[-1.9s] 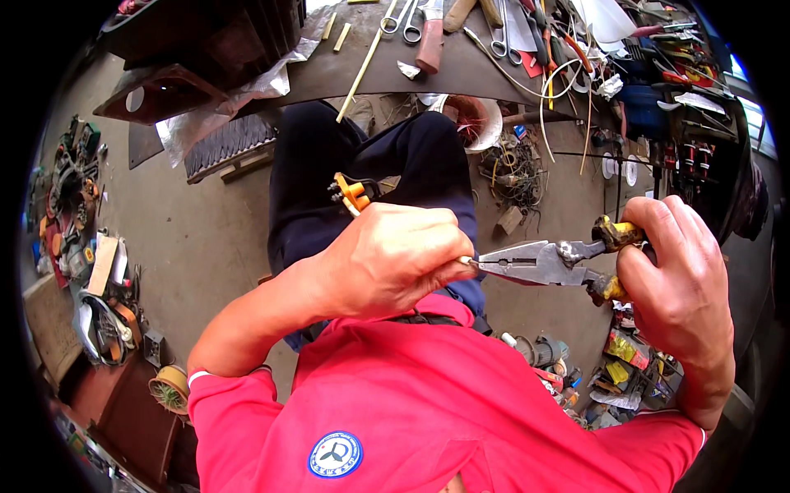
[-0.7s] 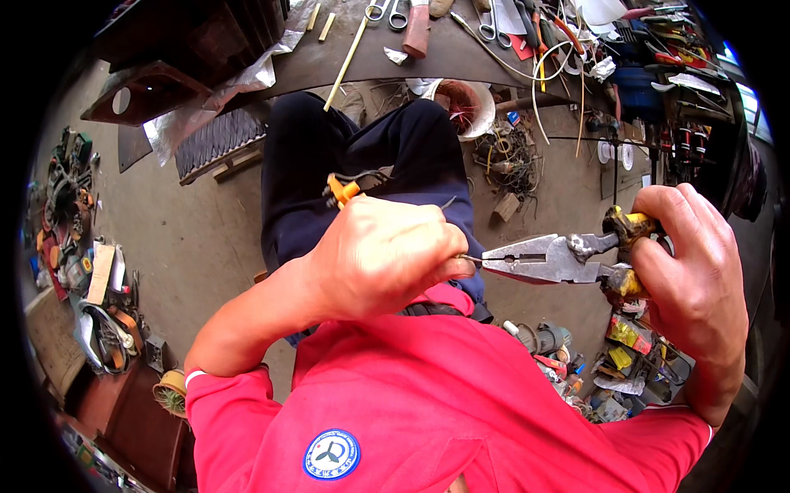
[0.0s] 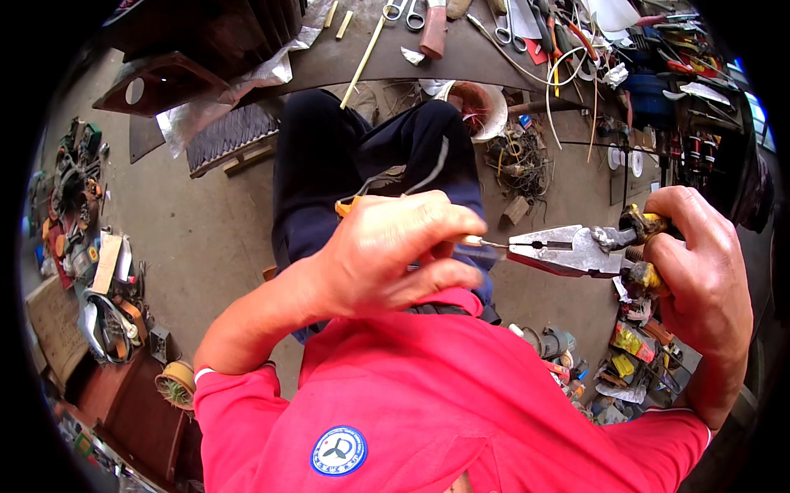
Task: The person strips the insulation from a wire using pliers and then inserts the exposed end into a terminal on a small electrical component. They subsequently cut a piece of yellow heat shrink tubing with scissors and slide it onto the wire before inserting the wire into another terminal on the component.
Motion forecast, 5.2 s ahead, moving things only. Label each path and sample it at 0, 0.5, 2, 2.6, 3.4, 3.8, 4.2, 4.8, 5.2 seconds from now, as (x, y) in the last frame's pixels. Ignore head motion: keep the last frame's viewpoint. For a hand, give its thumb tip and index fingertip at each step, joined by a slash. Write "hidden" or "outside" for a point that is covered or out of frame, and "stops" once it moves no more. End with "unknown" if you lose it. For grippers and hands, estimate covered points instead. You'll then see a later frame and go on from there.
yellow-handled combination pliers: (599, 250) (609, 262) (607, 277) (591, 268) (592, 262) (611, 269) (608, 268) (600, 258) (596, 263)
orange terminal block with wires: (348, 207) (333, 198) (381, 208) (365, 212) (385, 212) (344, 219) (414, 188) (407, 184) (391, 211)
left hand: (468, 279)/(480, 228) (451, 264)/(449, 242) (443, 286)/(434, 276) (472, 276)/(474, 261) (480, 275)/(497, 249) (450, 261)/(447, 254) (474, 260)/(478, 240) (488, 249)/(485, 240) (474, 254)/(479, 257)
right hand: (647, 273)/(673, 259) (658, 285)/(687, 272) (659, 300)/(685, 285) (657, 291)/(680, 279) (655, 283)/(677, 273) (664, 289)/(688, 280) (651, 289)/(680, 275) (658, 280)/(678, 268) (659, 286)/(681, 276)

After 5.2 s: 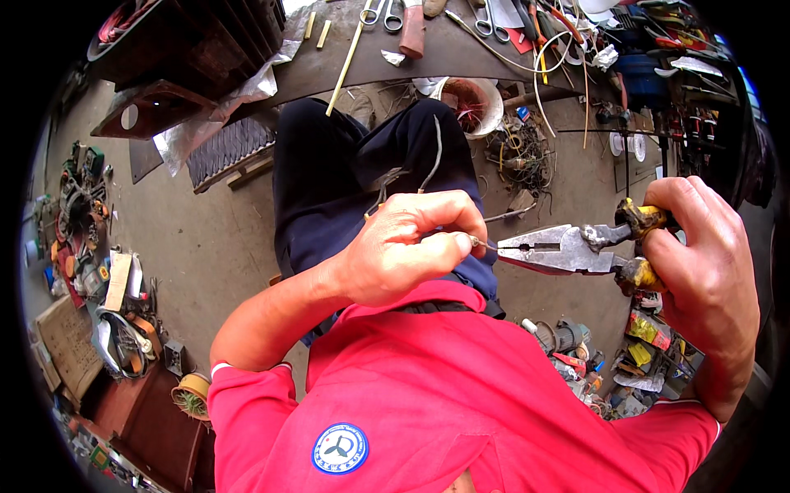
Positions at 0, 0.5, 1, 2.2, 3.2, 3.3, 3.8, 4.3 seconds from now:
yellow-handled combination pliers: (590, 249) (623, 253) (581, 266) (592, 267) (574, 272) (575, 268) (566, 287) (568, 287)
orange terminal block with wires: (377, 212) (398, 191) (358, 194) (377, 218) (339, 226) (335, 227) (358, 230) (364, 235)
left hand: (461, 248)/(467, 251) (424, 231)/(435, 233) (467, 255)/(447, 248) (443, 276)/(453, 263) (441, 286)/(427, 271) (451, 289)/(450, 262) (453, 311)/(446, 292) (454, 315)/(449, 293)
right hand: (659, 268)/(680, 255) (667, 266)/(691, 251) (644, 284)/(668, 273) (649, 280)/(665, 262) (636, 280)/(659, 267) (636, 277)/(659, 263) (634, 297)/(652, 279) (637, 294)/(662, 276)

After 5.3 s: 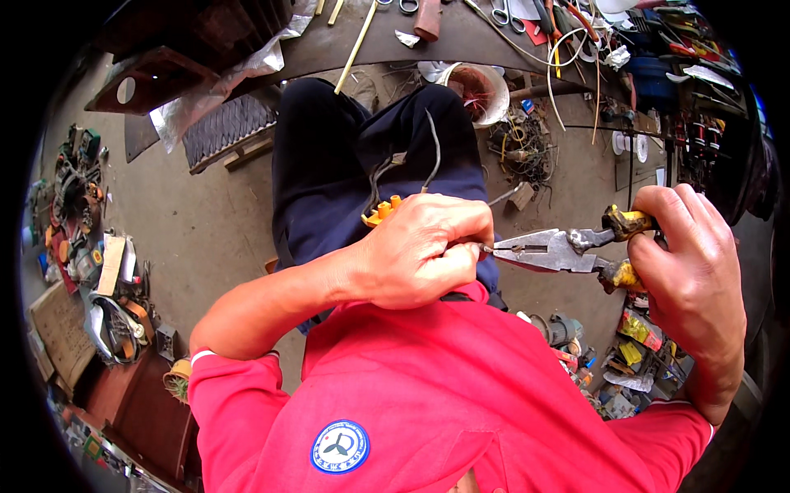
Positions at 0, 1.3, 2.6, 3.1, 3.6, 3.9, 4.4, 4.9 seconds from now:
yellow-handled combination pliers: (578, 250) (599, 235) (593, 229) (576, 244) (604, 254) (614, 232) (603, 246) (599, 234)
orange terminal block with wires: (383, 211) (391, 184) (396, 170) (356, 195) (350, 201) (351, 195) (351, 202) (394, 181)
left hand: (460, 250)/(469, 247) (461, 231)/(491, 216) (490, 228)/(498, 208) (464, 263)/(462, 250) (457, 286)/(443, 275) (453, 279)/(466, 255) (455, 282)/(450, 271) (477, 259)/(475, 246)
right hand: (646, 269)/(664, 256) (643, 257)/(663, 244) (640, 258)/(648, 244) (641, 251)/(662, 244) (690, 225)/(695, 200) (679, 221)/(698, 204) (675, 226)/(694, 214) (673, 213)/(684, 200)

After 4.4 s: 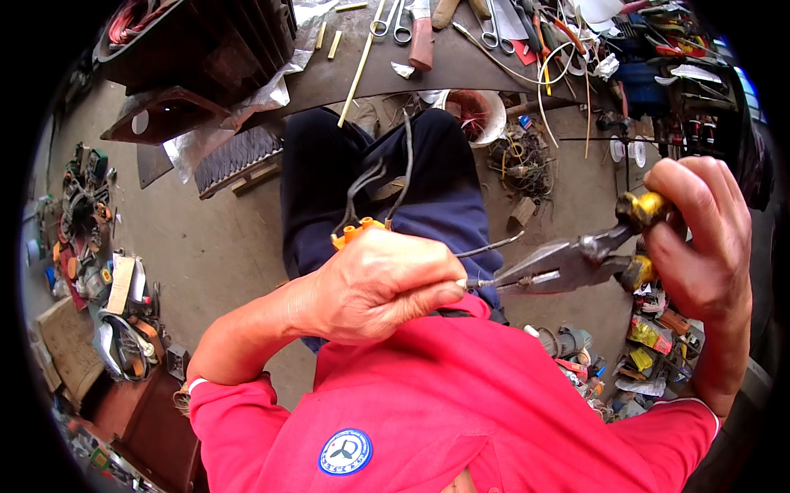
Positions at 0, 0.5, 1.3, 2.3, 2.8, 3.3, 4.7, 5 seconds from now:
yellow-handled combination pliers: (590, 260) (587, 249) (600, 237) (574, 233) (573, 145) (488, 28) (483, 36) (483, 36)
orange terminal block with wires: (358, 232) (395, 213) (383, 215) (381, 210) (392, 186) (391, 207) (408, 164) (391, 182)
left hand: (453, 301)/(449, 291) (472, 279)/(470, 268) (455, 278)/(441, 271) (439, 266)/(428, 259) (413, 215)/(420, 215) (364, 168)/(386, 167) (469, 197)/(469, 185) (489, 209)/(479, 201)
right hand: (660, 235)/(675, 221) (658, 222)/(666, 209) (656, 236)/(677, 229) (618, 238)/(634, 233) (609, 159)/(608, 150) (500, 53)/(503, 40) (501, 168)/(497, 158) (502, 161)/(496, 152)

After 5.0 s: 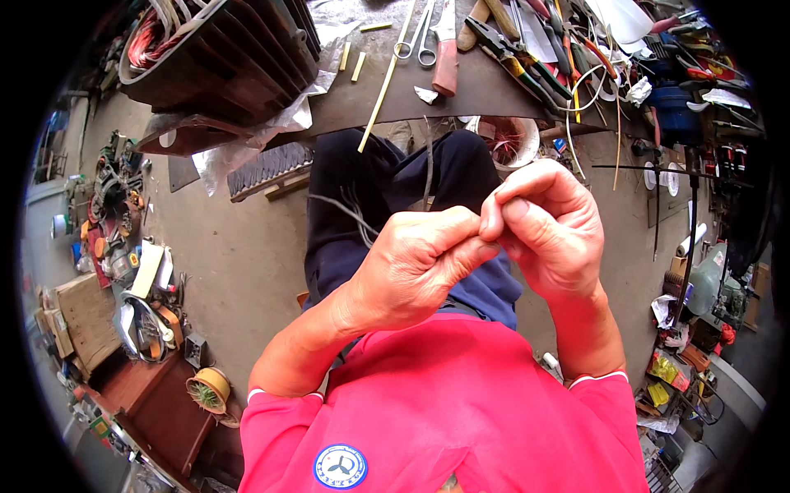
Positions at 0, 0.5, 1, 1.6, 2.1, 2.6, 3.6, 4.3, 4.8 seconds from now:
orange terminal block with wires: (401, 214) (416, 194) (419, 168) (418, 193) (418, 217) (462, 239) (488, 259) (492, 265) (480, 273)
left hand: (496, 249)/(489, 239) (488, 246)/(482, 233) (479, 230)/(478, 218) (449, 204)/(440, 187) (315, 188)/(332, 159) (368, 202)/(356, 186) (415, 256)/(419, 229) (394, 269)/(402, 257) (375, 275)/(385, 268)
right hand: (511, 201)/(505, 192) (505, 201)/(503, 192) (511, 181)/(506, 168) (508, 93)/(492, 24) (471, 210)/(470, 171) (459, 234)/(444, 185) (466, 276)/(459, 222) (478, 280)/(459, 227) (464, 303)/(450, 242)

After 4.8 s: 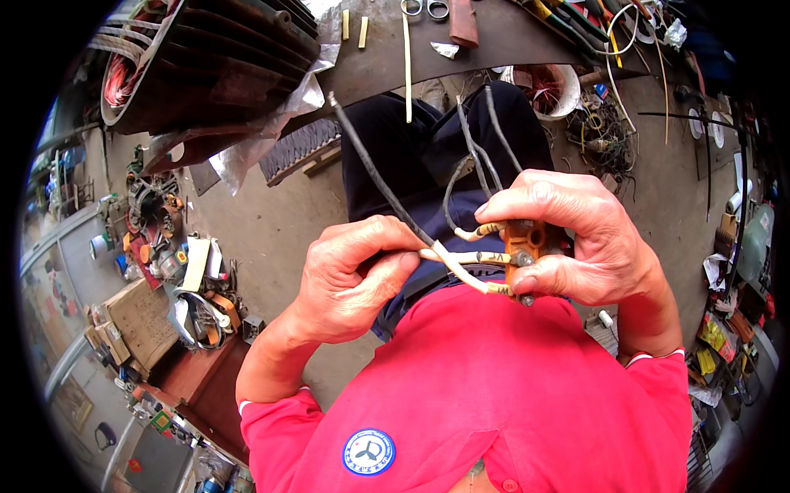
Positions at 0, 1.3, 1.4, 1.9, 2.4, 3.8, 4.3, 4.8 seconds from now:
orange terminal block with wires: (526, 253) (515, 248) (519, 241) (511, 229) (505, 214) (494, 223) (443, 192) (449, 186)
left hand: (411, 259)/(422, 251) (425, 245)/(419, 241) (425, 236)/(421, 226) (413, 222)/(428, 207) (418, 211)/(421, 168) (437, 205)/(441, 215) (376, 173)/(408, 168) (395, 174)/(432, 147)
right hand: (509, 289)/(489, 221) (494, 273)/(481, 218) (493, 258)/(479, 210) (487, 217)/(465, 201) (485, 237)/(481, 172) (477, 239)/(485, 184) (504, 206)/(510, 151) (505, 183)/(484, 155)

